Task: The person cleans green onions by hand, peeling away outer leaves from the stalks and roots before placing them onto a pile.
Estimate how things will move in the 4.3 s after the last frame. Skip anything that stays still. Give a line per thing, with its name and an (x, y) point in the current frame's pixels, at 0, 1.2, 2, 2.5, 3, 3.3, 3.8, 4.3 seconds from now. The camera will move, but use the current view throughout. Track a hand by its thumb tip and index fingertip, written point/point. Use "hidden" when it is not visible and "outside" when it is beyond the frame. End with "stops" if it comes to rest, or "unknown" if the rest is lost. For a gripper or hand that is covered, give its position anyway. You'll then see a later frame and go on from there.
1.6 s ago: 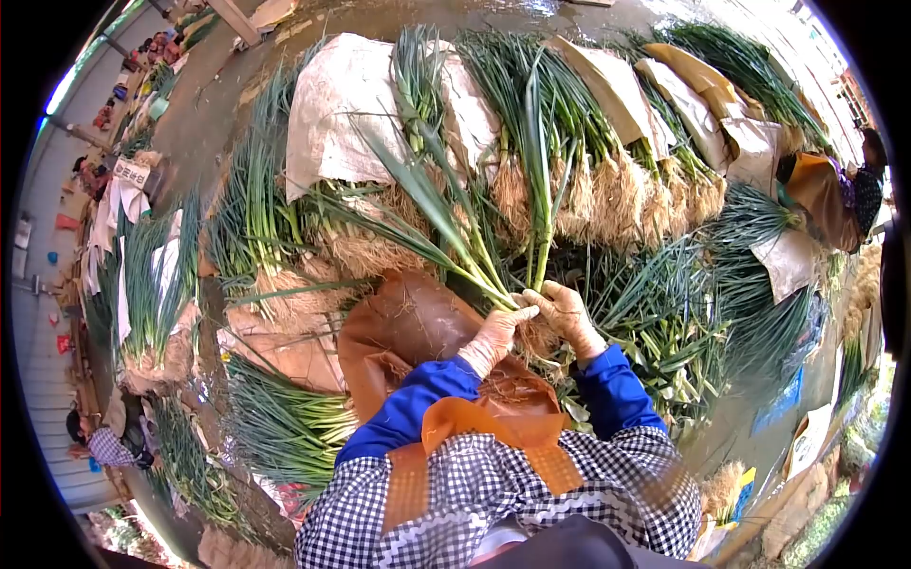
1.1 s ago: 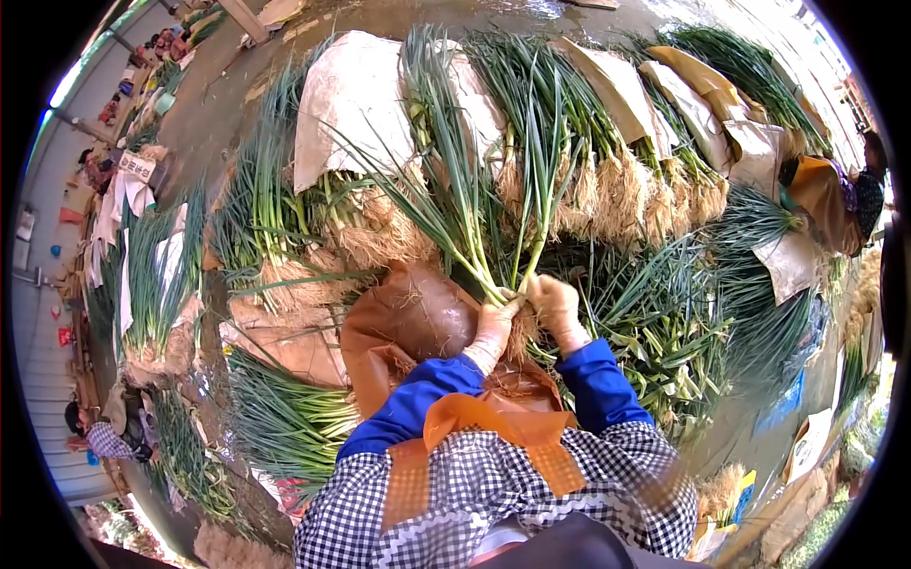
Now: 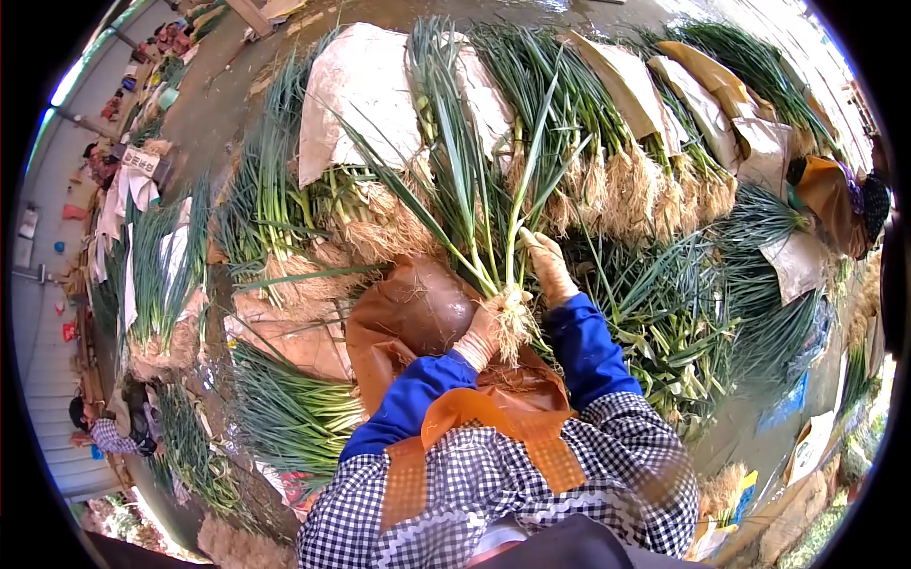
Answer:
bunch of green onions: (484, 235) (489, 233) (500, 225) stops
right hand: (527, 234)/(521, 247) (528, 232)/(542, 237) (520, 260)/(535, 272) (524, 291)/(527, 291) (531, 384)/(534, 377) (541, 239)/(543, 252) (535, 260)/(552, 274) (560, 269)/(552, 265)

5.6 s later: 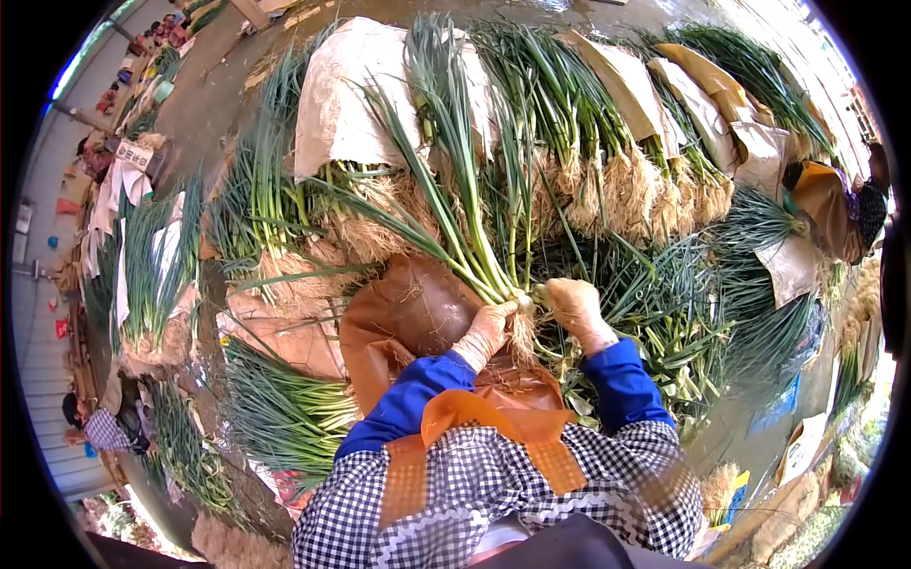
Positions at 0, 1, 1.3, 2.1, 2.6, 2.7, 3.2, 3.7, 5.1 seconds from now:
bunch of green onions: (480, 235) (464, 230) (461, 228) (460, 227) (465, 224) (466, 223) (471, 226) (469, 205) (430, 192)
left hand: (518, 299)/(525, 294) (505, 291)/(508, 285) (498, 286)/(502, 283) (495, 285)/(493, 278) (498, 286)/(501, 278) (497, 284)/(500, 277) (509, 297)/(510, 290) (496, 283)/(513, 265) (497, 259)/(501, 245)
right hand: (553, 289)/(556, 289) (509, 216)/(504, 217) (516, 250)/(516, 261) (549, 298)/(560, 292) (517, 276)/(524, 279) (516, 308)/(518, 307) (506, 309)/(516, 303) (551, 265)/(558, 262) (562, 171)/(567, 178)

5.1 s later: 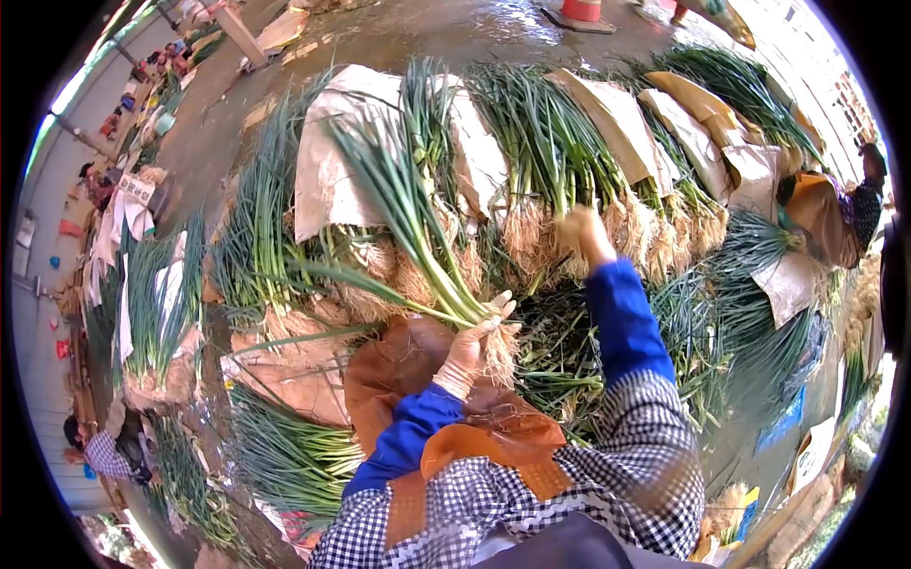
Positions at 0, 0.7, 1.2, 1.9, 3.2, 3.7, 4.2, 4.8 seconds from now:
bunch of green onions: (430, 256) (459, 275) (445, 263) (464, 267) (476, 281) stops
left hand: (496, 320)/(500, 305) (503, 337)/(513, 335) (471, 349)/(490, 326) (521, 339)/(527, 332) (534, 351)/(537, 348) (521, 348)/(529, 339) stops
right hand: (558, 224)/(564, 230) (569, 346)/(573, 350) (545, 270)/(554, 283) (536, 322)/(530, 317) (536, 326)/(551, 337) (560, 292)/(552, 301) (558, 291)/(560, 305) (552, 317)/(559, 316)

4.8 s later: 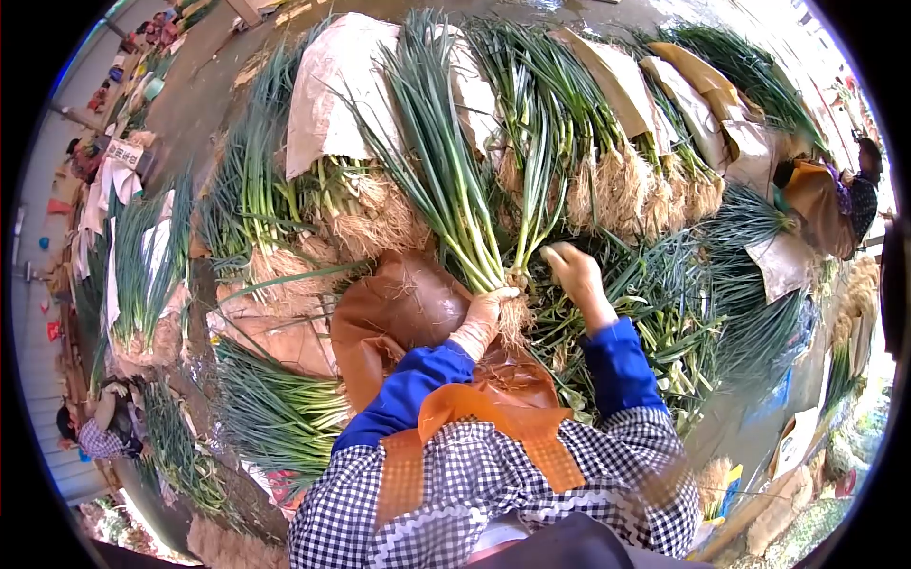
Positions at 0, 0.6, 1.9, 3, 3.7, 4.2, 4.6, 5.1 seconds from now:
bunch of green onions: (467, 213) (470, 205) (461, 209) (442, 216) (377, 175) (439, 205) (457, 215) (455, 214)
green onion stalk: hidden hidden hidden hidden hidden (555, 177) (536, 204) (529, 203)
left hand: (513, 289)/(515, 282) (502, 276)/(511, 272) (489, 275)/(498, 269) (461, 302)/(479, 285) (435, 272)/(441, 251) (495, 279)/(502, 266) (508, 288)/(507, 286) (501, 286)/(504, 286)
right hand: (547, 256)/(554, 257) (507, 296)/(509, 295) (515, 336)/(527, 337) (574, 297)/(579, 303) (568, 168)/(573, 175) (535, 227)/(535, 222) (517, 255)/(526, 272) (512, 254)/(522, 264)

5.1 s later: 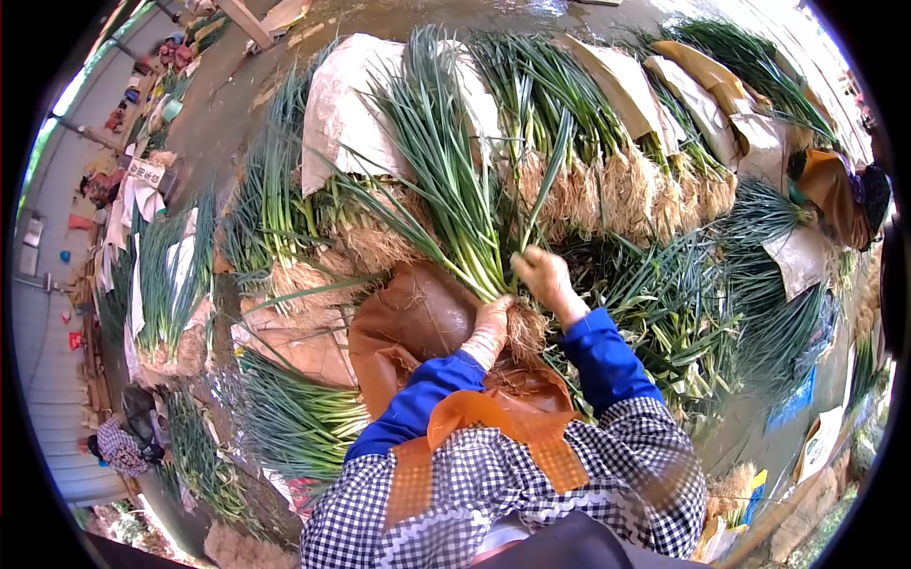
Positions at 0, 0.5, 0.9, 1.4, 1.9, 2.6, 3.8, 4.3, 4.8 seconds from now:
bunch of green onions: (464, 225) (482, 233) (476, 230) (474, 231) (460, 223) (396, 200) (484, 227) (493, 238) (502, 243)
green onion stalk: (535, 211) (557, 232) (535, 219) (528, 220) (506, 216) hidden hidden hidden hidden
left hand: (512, 293)/(515, 294) (528, 311)/(532, 305) (513, 305)/(522, 297) (504, 307)/(519, 287) (482, 298)/(494, 295) (434, 279)/(445, 260) (516, 300)/(521, 291) (529, 311)/(536, 305) (535, 323)/(543, 321)
right hand: (519, 261)/(530, 270) (574, 262)/(564, 263) (575, 318)/(579, 310) (545, 336)/(544, 336) (549, 318)/(548, 322) (562, 184)/(564, 185) (591, 286)/(596, 288) (558, 295)/(551, 306) (572, 291)/(570, 320)

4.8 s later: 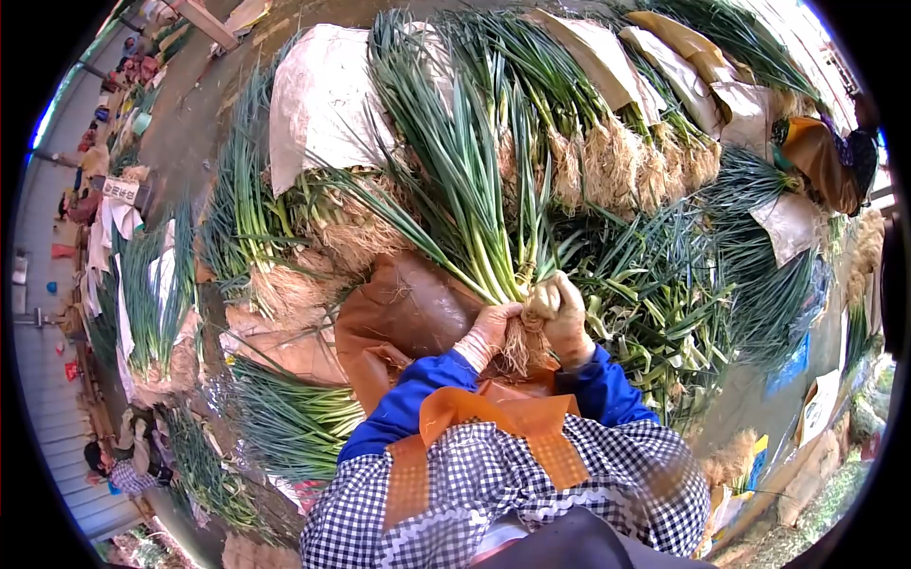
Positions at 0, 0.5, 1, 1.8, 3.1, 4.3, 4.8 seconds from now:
left hand: (523, 307)/(531, 303) (513, 311)/(521, 301) (514, 311)/(517, 301) stops
right hand: (560, 273)/(560, 303) (561, 321)/(564, 338) (517, 258)/(533, 264) (514, 242)/(524, 245) (517, 276)/(522, 274) (518, 291)/(517, 282) (574, 253)/(574, 230)

